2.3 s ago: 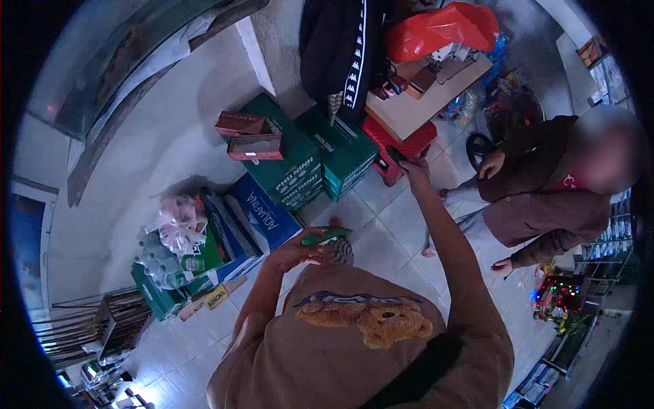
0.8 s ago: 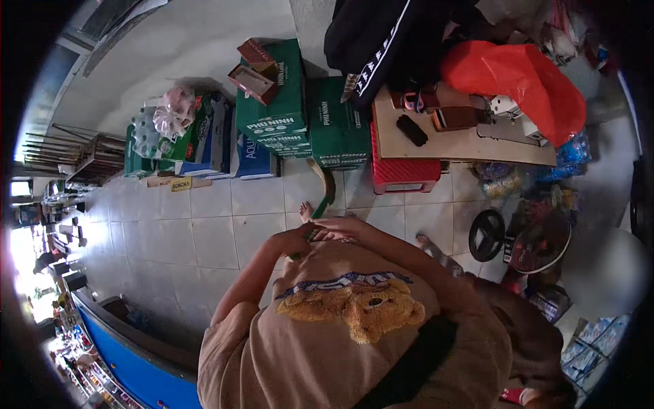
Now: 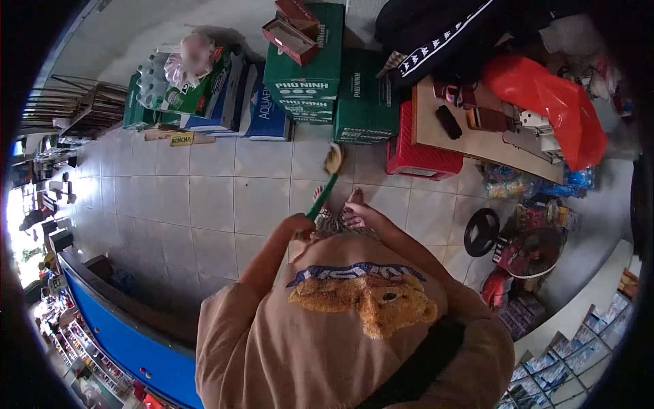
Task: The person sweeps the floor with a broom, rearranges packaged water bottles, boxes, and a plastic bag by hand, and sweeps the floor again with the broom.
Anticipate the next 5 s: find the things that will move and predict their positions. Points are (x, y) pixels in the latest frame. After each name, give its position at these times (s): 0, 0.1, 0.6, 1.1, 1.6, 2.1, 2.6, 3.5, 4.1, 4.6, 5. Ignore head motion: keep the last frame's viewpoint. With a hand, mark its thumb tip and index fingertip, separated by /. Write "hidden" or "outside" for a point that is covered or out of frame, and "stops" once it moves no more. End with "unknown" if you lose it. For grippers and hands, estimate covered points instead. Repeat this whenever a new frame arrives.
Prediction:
green-handled straw broom: (324, 195) (326, 192) (275, 181) (343, 190) (376, 171) (376, 173) (375, 181) stops
red plastic stool: (421, 155) (421, 155) (421, 155) (421, 155) (421, 155) (425, 165) (439, 183) (442, 188) (448, 185) stops
left hand: (314, 229)/(310, 232) (301, 227)/(296, 227) (278, 224)/(274, 225) (305, 225)/(301, 223) (371, 213)/(366, 215) (372, 212)/(366, 211) (365, 226)/(359, 221) (367, 223)/(361, 219) (373, 226)/(366, 224) (374, 227)/(368, 224) (368, 220)/(363, 221)
right hand: (347, 203)/(344, 212) (344, 207)/(342, 215) (375, 201)/(372, 205) (416, 184)/(409, 189) (445, 156)/(434, 165) (445, 160)/(439, 168) (463, 202)/(456, 201) (452, 197)/(455, 195) (457, 193)/(462, 195) (459, 195)/(459, 196) (456, 195)/(461, 202)

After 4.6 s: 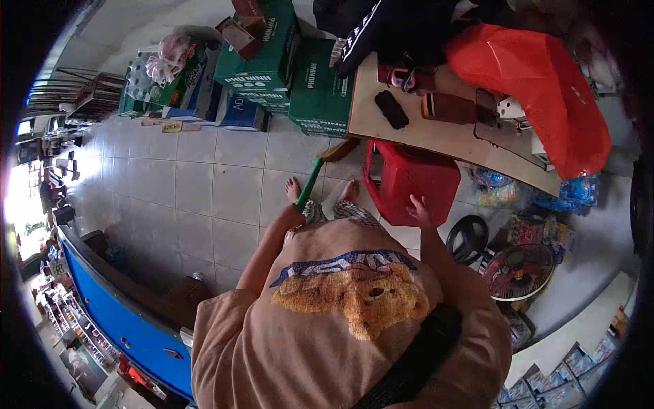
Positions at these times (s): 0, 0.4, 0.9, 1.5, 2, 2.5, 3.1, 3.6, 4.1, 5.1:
green-handled straw broom: (313, 178) (313, 176) (313, 177) (277, 195) (245, 203) (284, 258) (270, 240) (305, 237) (318, 205) (317, 200)
red plastic stool: (411, 183) (411, 185) (412, 205) (394, 215) (389, 227) (389, 243) (389, 243) (389, 243) (389, 243) (401, 231)
left hand: (301, 221)/(297, 218) (301, 213)/(296, 214) (302, 213)/(298, 214) (264, 244)/(263, 231) (274, 229)/(272, 235) (272, 271)/(270, 274) (295, 265)/(299, 264) (272, 271)/(269, 273) (309, 237)/(305, 236) (293, 244)/(298, 233)
right hand: (415, 196)/(417, 197) (412, 195)/(418, 204) (415, 222)/(421, 217) (417, 220)/(418, 215) (377, 218)/(381, 212) (270, 244)/(281, 240) (281, 252)/(280, 251) (283, 247)/(291, 238) (330, 227)/(330, 221) (378, 247)/(383, 245)

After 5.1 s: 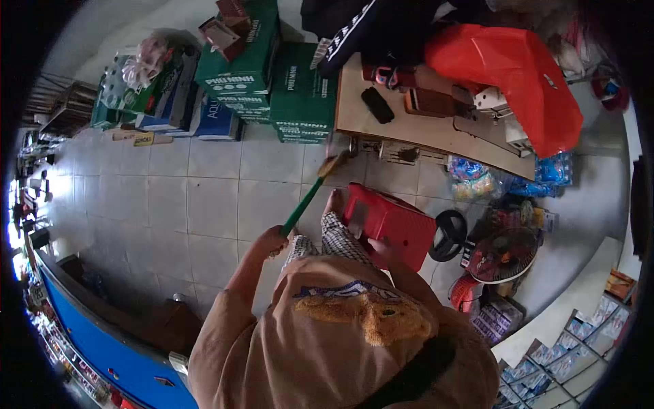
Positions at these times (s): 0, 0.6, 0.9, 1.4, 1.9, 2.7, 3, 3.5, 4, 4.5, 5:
green-handled straw broom: (308, 199) (340, 153) (340, 142) (321, 185) (286, 205) (278, 213) (287, 211) (315, 225) (340, 216) (363, 186) (359, 159)
left hand: (286, 247)/(290, 236) (348, 178)/(342, 168) (352, 155)/(349, 152) (311, 237)/(304, 216) (290, 248)/(287, 236) (275, 266)/(273, 252) (323, 240)/(319, 242) (295, 249)/(290, 249) (328, 248)/(326, 250) (345, 223)/(344, 207) (354, 195)/(349, 179)
right hand: (370, 244)/(374, 242) (368, 248)/(375, 242) (376, 245)/(385, 237) (367, 235)/(374, 228) (277, 226)/(276, 232) (265, 238)/(263, 241) (305, 224)/(305, 228) (293, 232)/(293, 238) (319, 226)/(319, 231) (355, 215)/(359, 207) (405, 241)/(418, 233)

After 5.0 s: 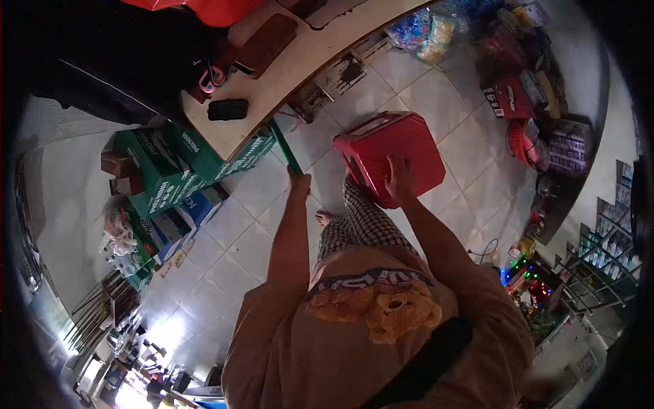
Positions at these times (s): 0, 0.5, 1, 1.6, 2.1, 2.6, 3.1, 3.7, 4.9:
green-handled straw broom: (283, 144) (301, 213) (278, 180) (276, 221) (273, 233) (263, 229) (258, 227) (265, 274) (253, 264)
red plastic stool: (391, 157) (392, 157) (391, 156) (388, 155) (374, 139) (328, 130) (317, 134) (305, 145) (291, 123)
left hand: (308, 175)/(294, 166) (286, 272)/(283, 248) (303, 205)/(300, 206) (290, 260)/(287, 253) (294, 270)/(292, 261) (287, 259)/(286, 256) (285, 259)/(278, 250) (283, 311)/(282, 310) (267, 302)/(266, 301)
right hand: (388, 175)/(392, 156) (395, 169)/(403, 160) (390, 175)/(396, 171) (385, 180)/(397, 165) (367, 158)/(376, 142) (312, 131)/(322, 124) (293, 138)/(301, 131) (285, 158)/(294, 150) (261, 118)/(261, 106)

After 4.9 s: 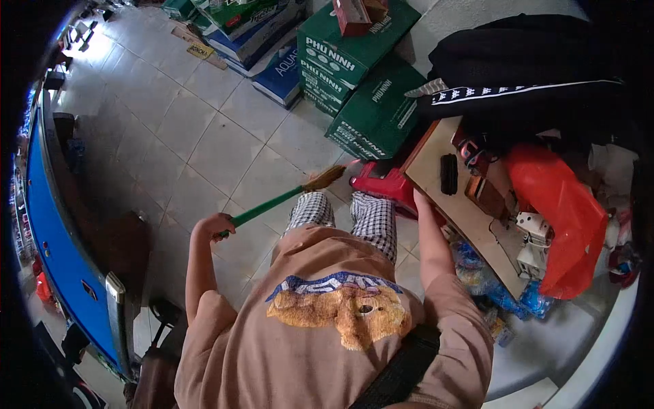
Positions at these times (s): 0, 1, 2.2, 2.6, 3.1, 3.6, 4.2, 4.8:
green-handled straw broom: (276, 201) (214, 172) (286, 213) (279, 225) (176, 155) (217, 176) (160, 145) (192, 126)
left hand: (234, 231)/(232, 228) (218, 218)/(216, 216) (321, 252)/(316, 255) (264, 246)/(255, 244) (194, 192)/(192, 195) (190, 194)/(186, 196) (177, 173)/(174, 177) (152, 146)/(148, 154)
right hand: (414, 177)/(422, 173) (318, 232)/(321, 233) (297, 230)/(292, 236) (262, 218)/(254, 219) (187, 177)/(191, 180) (212, 173)/(212, 180) (175, 163)/(178, 171) (173, 141)/(168, 150)

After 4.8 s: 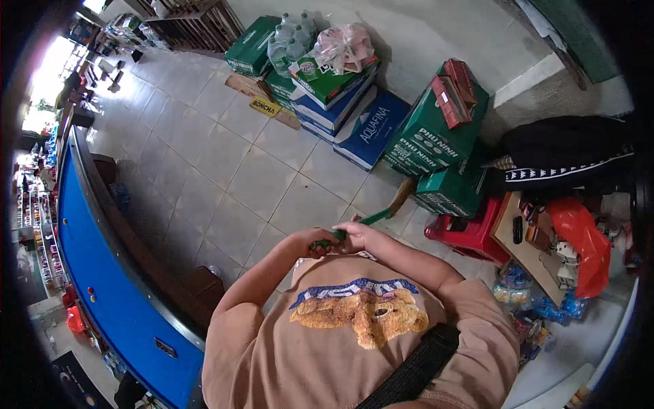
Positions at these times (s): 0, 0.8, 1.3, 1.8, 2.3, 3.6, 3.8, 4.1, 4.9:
green-handled straw broom: (370, 220) (324, 176) (267, 170) (224, 127) (247, 135) (213, 117) (193, 104) (198, 105) (186, 119)
left hand: (337, 239)/(333, 246) (333, 202)/(328, 203) (225, 191)/(223, 189) (237, 152)/(234, 153) (210, 154)/(207, 155) (182, 102)/(179, 106) (174, 108)/(172, 112) (205, 122)/(202, 123) (160, 130)/(157, 131)
right hand: (334, 227)/(330, 235) (321, 193)/(318, 190) (259, 188)/(255, 195) (266, 164)/(264, 174) (228, 151)/(227, 158) (213, 120)/(210, 122) (191, 114)/(190, 116) (203, 118)/(203, 123) (183, 133)/(180, 135)

